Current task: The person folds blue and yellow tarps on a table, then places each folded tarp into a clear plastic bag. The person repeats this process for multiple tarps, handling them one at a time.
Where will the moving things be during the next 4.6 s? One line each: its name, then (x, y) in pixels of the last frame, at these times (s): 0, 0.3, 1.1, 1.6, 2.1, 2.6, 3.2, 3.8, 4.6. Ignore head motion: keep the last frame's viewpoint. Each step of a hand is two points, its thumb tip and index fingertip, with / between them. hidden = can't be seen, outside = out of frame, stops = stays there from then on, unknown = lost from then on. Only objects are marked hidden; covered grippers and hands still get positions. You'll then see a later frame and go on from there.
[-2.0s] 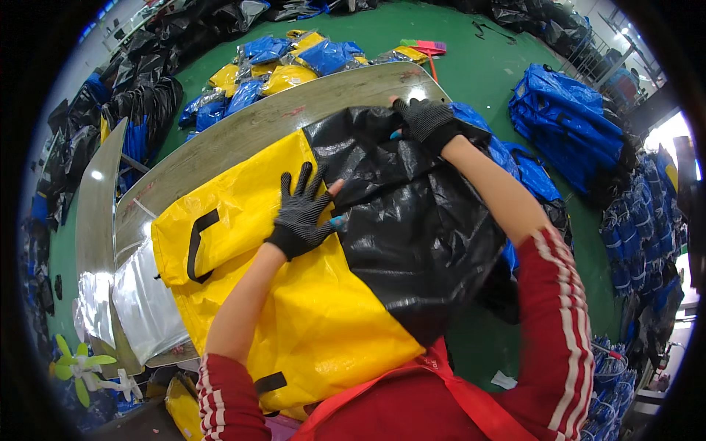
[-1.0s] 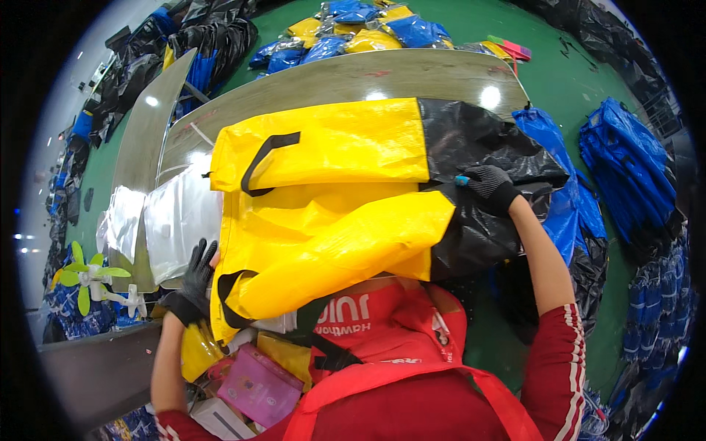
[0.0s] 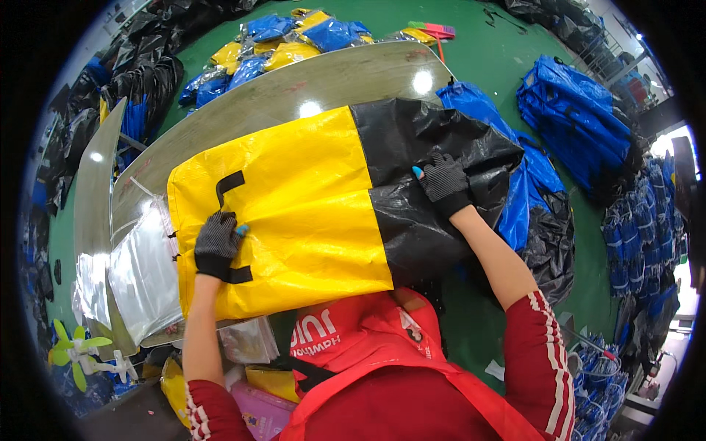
yellow and black tarp bag: (336, 204) (344, 210) (324, 221) (315, 220) (336, 212) (348, 206) (282, 225) (281, 224) (344, 198)
left hand: (243, 231)/(232, 222) (356, 211)/(373, 192) (288, 279)/(306, 260) (180, 277)/(174, 266) (388, 207)/(377, 163) (417, 210)/(404, 163) (327, 292)/(336, 262) (185, 245)/(175, 246) (364, 203)/(341, 163)
right hand: (418, 171)/(429, 170) (419, 176)/(429, 169) (394, 149)/(400, 145) (408, 149)/(421, 150) (413, 157)/(416, 145) (506, 195)/(511, 179) (334, 240)/(333, 175) (274, 222)/(274, 187) (298, 267)/(297, 248)

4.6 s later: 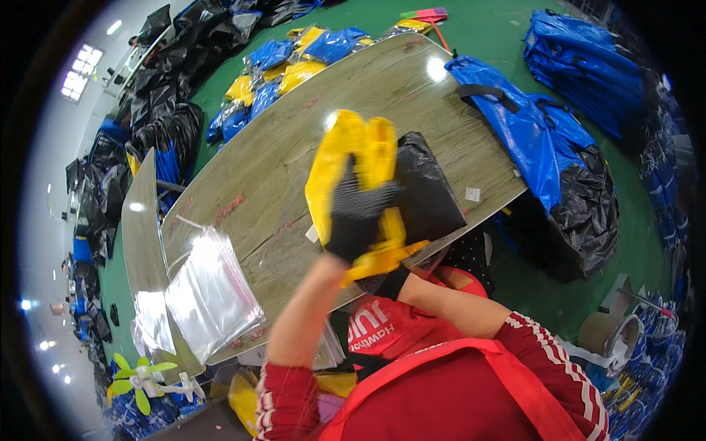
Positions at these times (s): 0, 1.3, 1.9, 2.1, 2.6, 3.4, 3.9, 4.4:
yellow and black tarp bag: (375, 193) (475, 119) (477, 218) (486, 242) (475, 245) (395, 303) (391, 308) (390, 310)
clear plastic bag with white label: (303, 245) (303, 245) (336, 234) (329, 207) (332, 208) (331, 205) (351, 198) (349, 202)
left hand: (390, 192)/(363, 162) (457, 204)/(431, 152) (381, 230)/(367, 201) (373, 213)/(364, 188) (376, 230)/(371, 223) (362, 264)/(359, 254) (321, 276)/(322, 266) (330, 274)/(333, 267)
right hand: (347, 266)/(343, 249) (511, 177)/(507, 155) (522, 232)/(514, 207) (526, 244)/(518, 215) (515, 244)/(508, 217) (416, 238)/(416, 228) (419, 242)/(424, 238) (438, 246)/(437, 232)

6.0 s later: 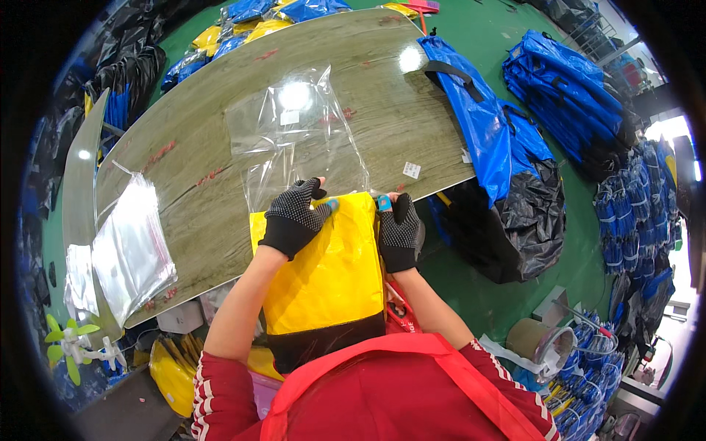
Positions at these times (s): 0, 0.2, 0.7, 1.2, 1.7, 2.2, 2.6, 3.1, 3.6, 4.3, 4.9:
yellow and black tarp bag: (324, 276) (324, 275) (325, 276) (319, 275) (334, 274) (339, 264) (328, 276) (342, 271) (341, 268) (332, 274) (333, 277)
clear plastic bag with white label: (298, 143) (297, 141) (306, 140) (310, 148) (313, 157) (331, 147) (311, 165) (337, 163) (331, 168) (316, 178) (318, 195)
left hand: (331, 205)/(326, 182) (333, 202)/(328, 193) (327, 221)/(329, 212) (255, 203)/(247, 190) (299, 279)/(283, 258) (272, 233)/(270, 216) (269, 273)/(264, 268) (270, 244)/(273, 234) (268, 246)/(275, 237) (285, 263)/(284, 247) (290, 283)/(294, 265)
right hand: (381, 203)/(383, 205) (381, 198)/(382, 197) (383, 226)/(385, 220) (386, 250)/(382, 238) (374, 263)/(371, 253) (387, 230)/(385, 219) (376, 285)/(375, 266) (392, 272)/(382, 256) (394, 270)/(379, 255) (387, 246)/(381, 238) (382, 316)/(384, 279)

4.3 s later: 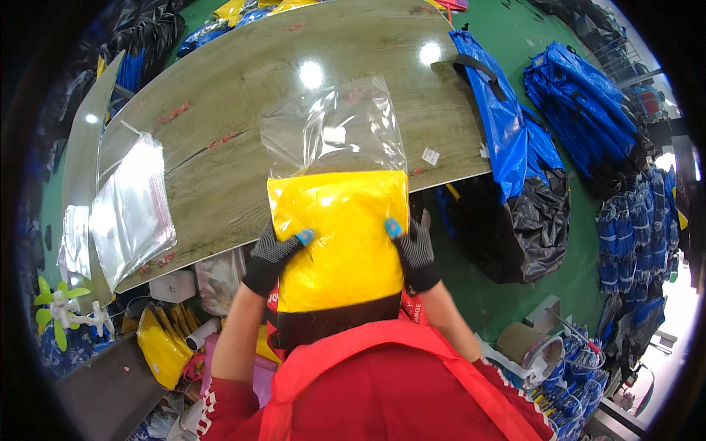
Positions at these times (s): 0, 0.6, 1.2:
clear plastic bag with white label: (333, 152) (333, 169) (345, 191)
left hand: (291, 235)/(291, 219) (295, 256)/(300, 239) (302, 285)/(298, 265)
right hand: (397, 229)/(391, 221) (385, 300)/(390, 262) (377, 308)/(389, 268)

